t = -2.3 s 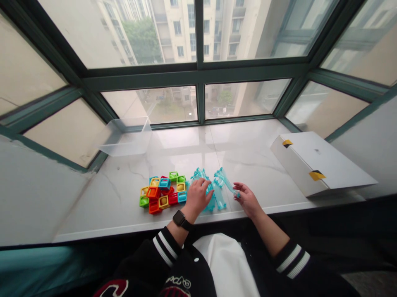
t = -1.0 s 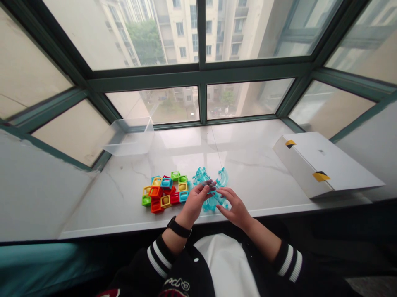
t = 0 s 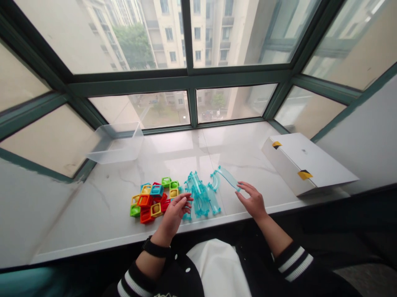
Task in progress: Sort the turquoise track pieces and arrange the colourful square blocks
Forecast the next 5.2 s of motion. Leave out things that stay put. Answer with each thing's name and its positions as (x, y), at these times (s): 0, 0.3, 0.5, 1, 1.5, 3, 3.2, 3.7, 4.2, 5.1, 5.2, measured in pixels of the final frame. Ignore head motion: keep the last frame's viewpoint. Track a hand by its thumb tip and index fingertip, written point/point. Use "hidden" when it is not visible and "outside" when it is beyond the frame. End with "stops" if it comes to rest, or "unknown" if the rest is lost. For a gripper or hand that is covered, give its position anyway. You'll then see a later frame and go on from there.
wavy turquoise track piece: (228, 177) (248, 172) stops
curved turquoise track piece: (215, 181) (215, 181) (215, 181) (215, 181) (215, 181) (219, 180) (224, 177) (218, 181) (225, 173) (218, 175) (218, 175)
left hand: (187, 199)/(190, 195) (175, 204)/(176, 202) (174, 205)/(175, 204) (177, 206)/(178, 203) (176, 206)/(176, 204) (176, 206)/(177, 205) (184, 206)/(184, 204) (220, 215)/(220, 200) (217, 214)/(217, 203) (215, 208)/(218, 200) (214, 205)/(216, 198)
right hand: (238, 192)/(236, 185) (252, 182)/(252, 179) (252, 178)/(253, 175) (248, 179)/(249, 177) (248, 180)/(249, 177) (223, 187)/(219, 185) (225, 185)/(223, 183) (219, 190)/(217, 187) (224, 184)/(224, 181) (223, 191)/(220, 186) (223, 192)/(220, 186)

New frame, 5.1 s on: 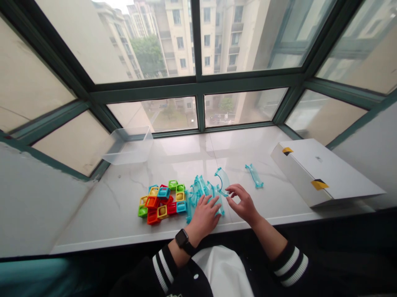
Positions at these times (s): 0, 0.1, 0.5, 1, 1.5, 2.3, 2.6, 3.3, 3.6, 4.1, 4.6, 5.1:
curved turquoise track piece: (224, 181) (224, 181) (214, 185) (215, 187) (219, 190) (242, 175) (240, 176) stops
left hand: (221, 214)/(223, 206) (219, 211)/(222, 204) (211, 199)/(213, 197) (213, 200)/(214, 197) (217, 202)/(217, 199) (206, 200)/(205, 195) (203, 200)/(202, 196) (201, 201)/(200, 197) (199, 201)/(198, 197) (198, 201)/(199, 198) (198, 201)/(198, 200) (197, 200)/(197, 212)
right hand: (229, 197)/(226, 191) (229, 198)/(226, 192) (221, 206)/(217, 198) (221, 205)/(217, 202) (225, 205)/(221, 204) (245, 187)/(243, 185) (243, 187)/(241, 185) (243, 187)/(240, 186) (242, 187)/(239, 185) (242, 187)/(239, 185) (245, 189)/(242, 184) (231, 201)/(228, 197)

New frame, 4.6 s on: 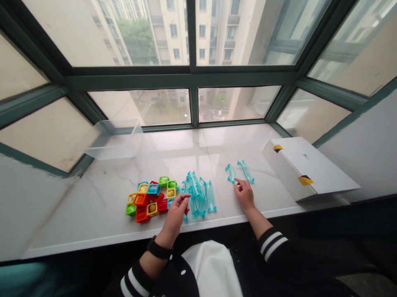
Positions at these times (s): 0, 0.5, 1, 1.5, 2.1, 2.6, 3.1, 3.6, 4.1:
straight turquoise track piece: (195, 183) (195, 183) (195, 183) (196, 183) (198, 195) (197, 193) (199, 192) (201, 191) (202, 190)
left hand: (189, 198)/(190, 197) (188, 197)/(189, 209) (192, 204)/(193, 200) (193, 205)/(192, 201) (186, 193)/(186, 189) (186, 191)/(187, 189) (198, 197)/(197, 194) (206, 206)/(204, 197) (207, 204)/(205, 195)
right hand: (237, 185)/(234, 180) (222, 197)/(220, 193) (205, 195)/(201, 192) (203, 192)/(199, 191) (214, 207)/(208, 206) (213, 209)/(207, 209) (211, 210)/(205, 208) (213, 206)/(207, 204) (215, 205)/(209, 203)

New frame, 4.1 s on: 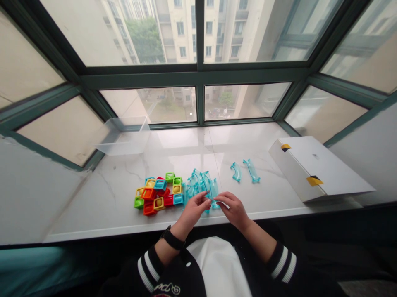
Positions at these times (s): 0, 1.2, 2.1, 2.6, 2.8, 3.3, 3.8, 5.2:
straight turquoise track piece: (207, 186) (221, 172) stops
left hand: (212, 201)/(210, 192) (208, 198)/(208, 194) (207, 197)/(208, 194) (206, 198)/(207, 195) (206, 198)/(207, 195) (206, 198)/(207, 195) (205, 198)/(207, 195) (199, 202)/(199, 200)
right hand: (220, 201)/(214, 199) (228, 182)/(223, 180) (228, 183)/(223, 181) (228, 183)/(223, 181) (227, 183)/(223, 181) (228, 183)/(223, 181) (228, 183)/(223, 181) (221, 205)/(219, 203)

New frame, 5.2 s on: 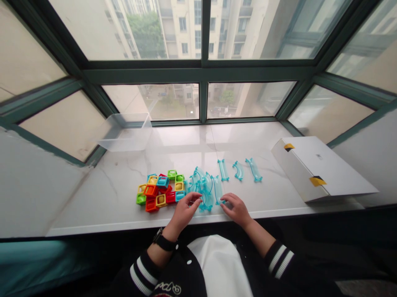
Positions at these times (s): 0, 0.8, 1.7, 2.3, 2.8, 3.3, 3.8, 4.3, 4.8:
wavy turquoise track piece: (218, 191) (205, 195) (204, 200) (219, 190) (255, 167) stops
left hand: (201, 200)/(202, 198) (206, 199)/(206, 191) (203, 197)/(203, 191) (196, 192)/(194, 185) (197, 193)/(197, 189) stops
right hand: (223, 203)/(221, 201) (215, 208)/(210, 204) (217, 213)/(210, 207) (230, 201)/(225, 196) (262, 182)/(262, 176) (257, 175)/(258, 171) (255, 175)/(256, 172) stops

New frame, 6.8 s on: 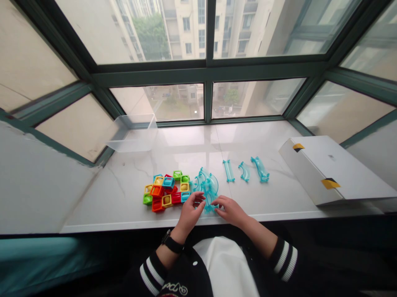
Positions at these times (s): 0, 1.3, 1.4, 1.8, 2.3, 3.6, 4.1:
straight turquoise track piece: (209, 196) (213, 186) (212, 187) (209, 189) (214, 188) (228, 169) (228, 169)
left hand: (205, 201)/(203, 194) (204, 198)/(203, 192) (204, 197)/(203, 191) (209, 199)/(207, 190) (215, 202)/(213, 190) (233, 188)/(230, 179) (233, 187)/(229, 178)
right hand: (216, 209)/(211, 206) (220, 200)/(217, 196) (219, 201)/(217, 198) (219, 205)/(215, 202) (221, 207)/(216, 201) (236, 179)/(231, 174) (235, 179)/(231, 174)

